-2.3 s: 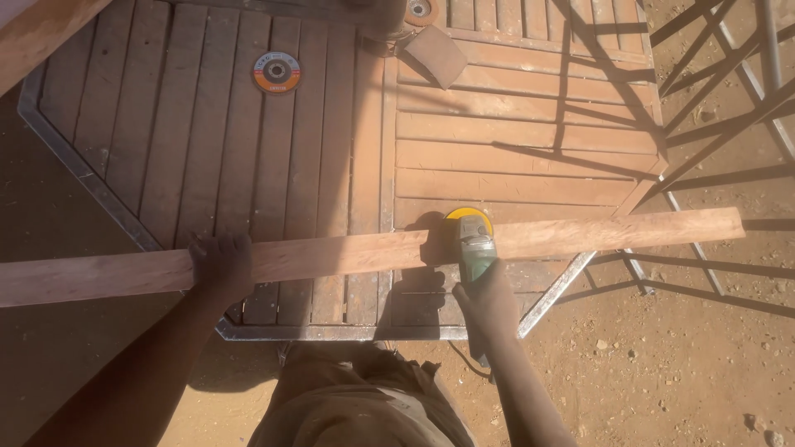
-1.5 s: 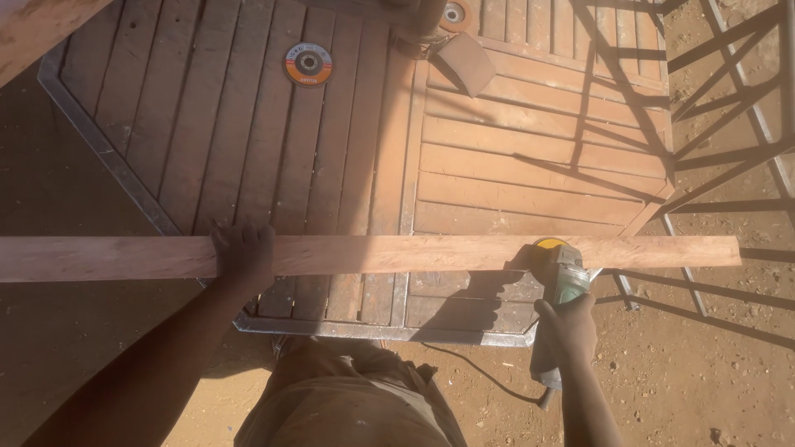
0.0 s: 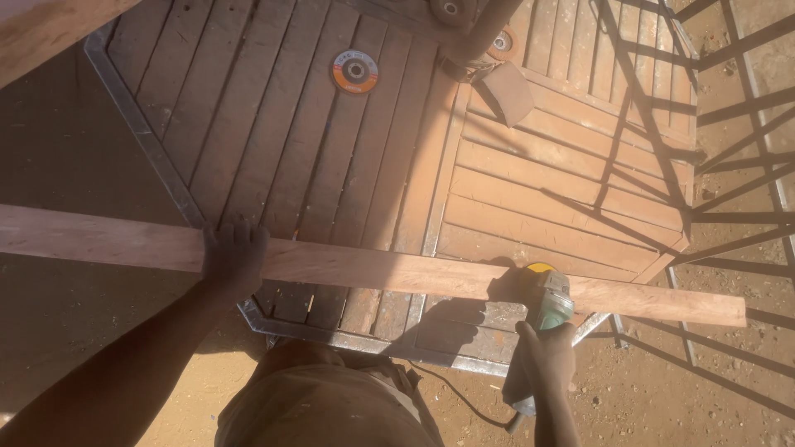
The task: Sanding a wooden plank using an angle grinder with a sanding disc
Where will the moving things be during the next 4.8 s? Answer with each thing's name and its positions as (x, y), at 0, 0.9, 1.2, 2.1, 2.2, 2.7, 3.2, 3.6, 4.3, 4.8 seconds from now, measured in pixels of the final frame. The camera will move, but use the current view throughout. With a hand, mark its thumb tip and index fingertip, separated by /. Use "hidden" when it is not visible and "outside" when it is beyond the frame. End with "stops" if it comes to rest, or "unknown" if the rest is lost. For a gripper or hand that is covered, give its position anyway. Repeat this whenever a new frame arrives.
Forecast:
green angle grinder with yellow disc: (549, 317) (581, 325) (527, 331) (586, 341) (547, 331) (298, 311) (395, 341) (301, 315) (297, 291) (420, 325)
left hand: (239, 265)/(254, 243) (237, 266)/(253, 244) (241, 267)/(251, 241) (241, 264)/(254, 241) (239, 264)/(253, 243) (170, 263)/(178, 223) (173, 265)/(180, 226) (164, 260)/(172, 228) (175, 253)/(168, 228) (65, 265)/(51, 208)
right hand: (519, 328)/(547, 333) (553, 334)/(581, 341) (499, 347)/(527, 351) (550, 349)/(587, 357) (515, 344)/(548, 349) (296, 347)/(309, 331) (364, 355)/(400, 362) (290, 355)/(301, 336) (276, 324)/(317, 306) (392, 355)/(403, 342)

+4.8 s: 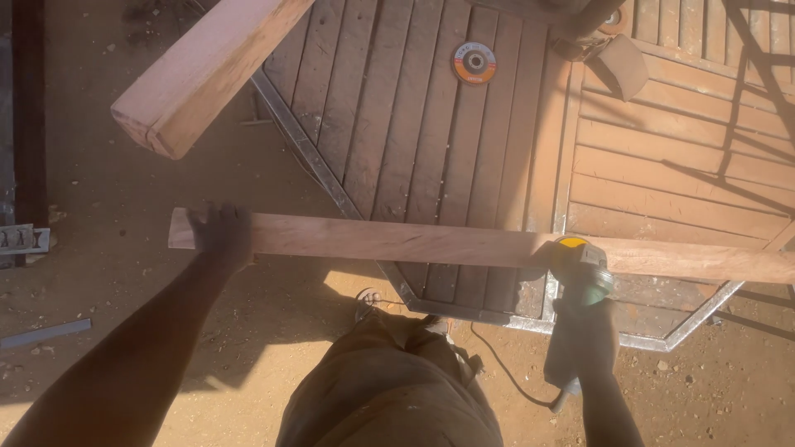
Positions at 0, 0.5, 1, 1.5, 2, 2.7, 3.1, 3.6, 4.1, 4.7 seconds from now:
long wooden plank: (515, 248) (516, 247) (499, 255) (512, 257) (507, 256) (484, 258) (442, 264) (422, 266) (448, 263) (487, 258)
green angle grinder with yellow disc: (585, 292) (422, 279) (538, 295) (425, 334) (427, 314) (462, 305) (255, 292) (206, 309) (354, 324) (260, 326)
left hand: (252, 258)/(239, 210) (269, 249)/(239, 204) (212, 232)/(172, 235) (189, 312)/(200, 273) (201, 262)/(191, 265) (145, 259)/(183, 263) (97, 260)/(183, 263) (113, 249)/(194, 258) (161, 261)/(198, 267) (163, 258)/(195, 264)
right hand: (560, 321)/(567, 309) (428, 312)/(445, 288) (525, 321)/(525, 299) (428, 369)/(441, 346) (404, 341)/(435, 320) (430, 308)/(467, 311) (247, 329)/(272, 309) (198, 351)/(225, 323) (326, 347)/(363, 345) (263, 364)/(282, 345)

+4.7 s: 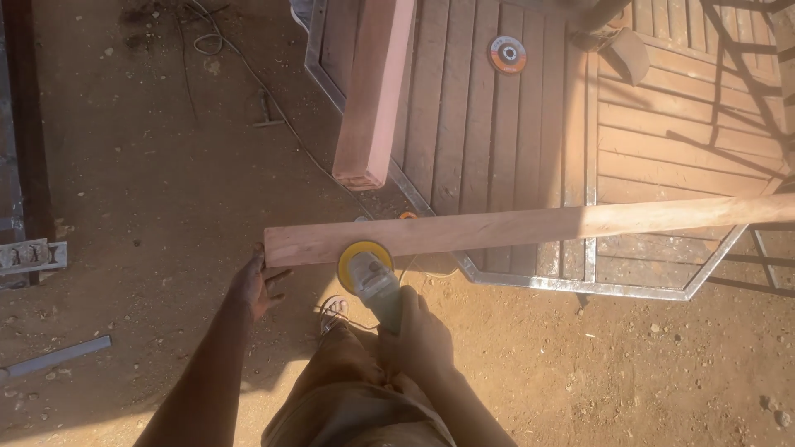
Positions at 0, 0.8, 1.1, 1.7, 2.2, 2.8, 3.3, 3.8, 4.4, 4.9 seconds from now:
long wooden plank: (565, 223) (587, 223) (582, 221) (587, 219) (552, 224) (631, 219) (631, 221) (630, 219) (624, 222) (632, 218)
green angle grinder with yellow disc: (380, 296) (664, 260) (621, 259) (674, 248) (649, 245) outside (747, 251) outside outside (714, 227)
left hand: (259, 245)/(280, 252) (432, 243)/(428, 213) (448, 232)/(459, 211) (470, 224)/(477, 212) (469, 252)/(450, 212) (619, 189)/(606, 207) (608, 190)/(596, 210) (603, 191)/(595, 207) (599, 192)/(588, 207) (597, 190)/(593, 206)
right hand: (389, 329)/(403, 311) (645, 280)/(663, 281) (633, 284)/(615, 270) (655, 265)/(678, 260) (651, 272)/(660, 264) outside (747, 275)/(762, 264) (794, 252)/outside (787, 244)/outside (713, 252)/(730, 243)

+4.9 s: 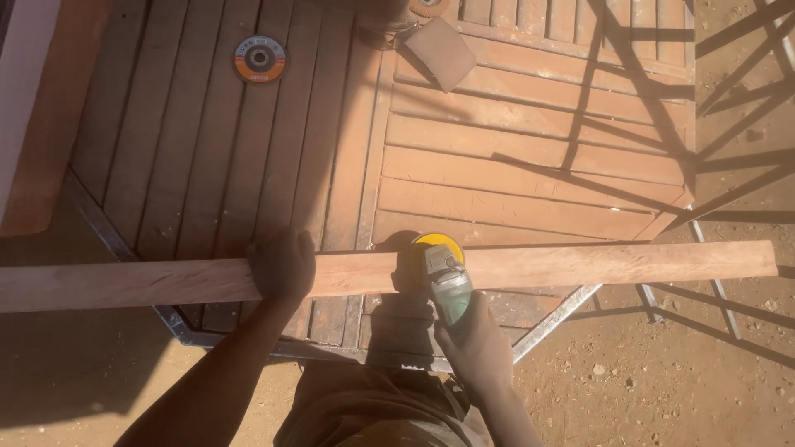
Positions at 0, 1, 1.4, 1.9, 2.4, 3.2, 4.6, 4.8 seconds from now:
green angle grinder with yellow disc: (452, 292) (424, 293) (611, 292) (477, 316) (652, 337) (642, 310) (563, 324) (608, 331)
right hand: (440, 328)/(471, 316) (424, 333)/(448, 305) (575, 309)/(613, 310) (470, 347)/(499, 325) (610, 342)/(648, 352) (604, 326)/(639, 332) (546, 350)/(576, 343) (579, 349)/(612, 347)

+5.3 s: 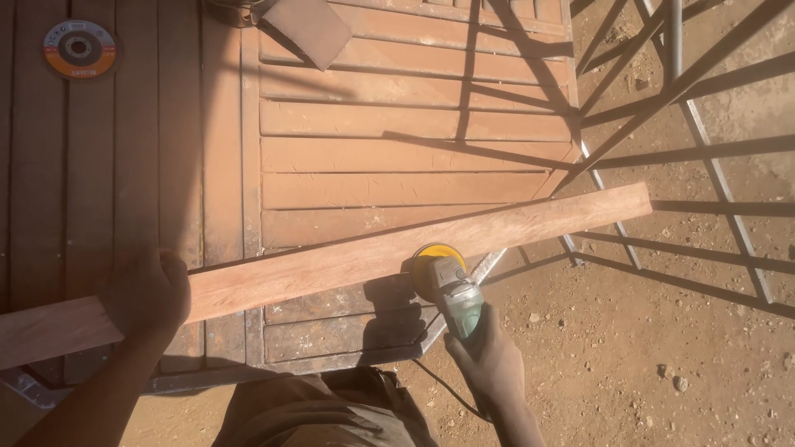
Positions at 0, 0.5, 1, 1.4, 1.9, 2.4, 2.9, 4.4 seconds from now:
long wooden plank: (258, 282) (259, 282) (257, 283) (257, 281) (259, 285) (194, 295) (154, 303) (195, 304)
green angle grinder with yellow disc: (461, 308) (473, 309) (515, 288) (453, 300) (543, 271) (247, 328) (392, 329) (422, 394)
left hand: (158, 261)/(172, 276) (159, 261)/(166, 284) (156, 265)/(159, 288) (155, 264)/(167, 283) (160, 257)/(170, 273) (71, 289)/(61, 283) (2, 315)/outside (254, 303)/(260, 274)
right hand: (451, 337)/(478, 322) (458, 336)/(486, 325) (492, 310)/(523, 304) (443, 335)/(468, 316) (515, 285)/(547, 284) (266, 369)/(280, 330) (357, 354)/(398, 348) (389, 419)/(422, 405)

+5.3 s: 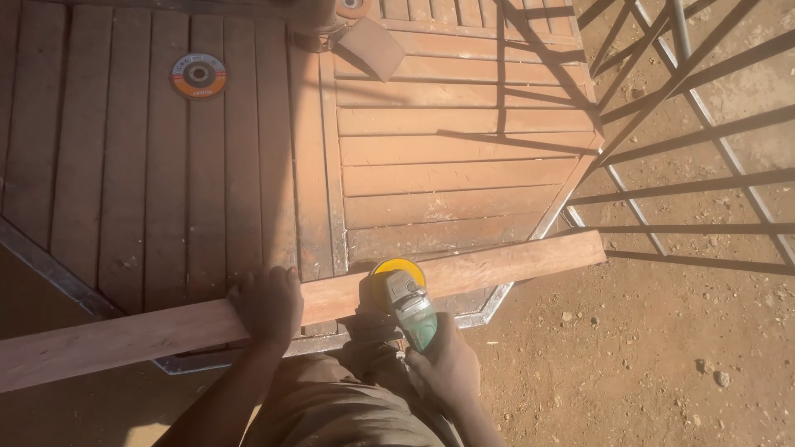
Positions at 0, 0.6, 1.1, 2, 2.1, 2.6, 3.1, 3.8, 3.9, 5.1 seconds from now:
long wooden plank: (255, 315) (302, 301) stops
green angle grinder with yellow disc: (416, 319) (555, 311) (535, 323) (531, 326) (543, 322) (517, 325) (485, 306) (485, 291) (463, 296) (565, 278)
left hand: (289, 270)/(282, 287) (352, 260)/(344, 275) (349, 261)/(343, 275) (348, 260)/(344, 274) (348, 260)/(343, 274) (347, 261)/(343, 277) (344, 263)/(343, 277) (345, 266)/(344, 280) (346, 268)/(344, 279) (346, 264)/(345, 269)
right hand: (410, 354)/(433, 329) (532, 329)/(558, 329) (516, 346)/(542, 345) (513, 349)/(539, 346) (523, 345)/(548, 343) (507, 351)/(530, 344) (480, 335)/(502, 318) (474, 320)/(499, 308) (464, 328)/(487, 305) (545, 299)/(570, 293)

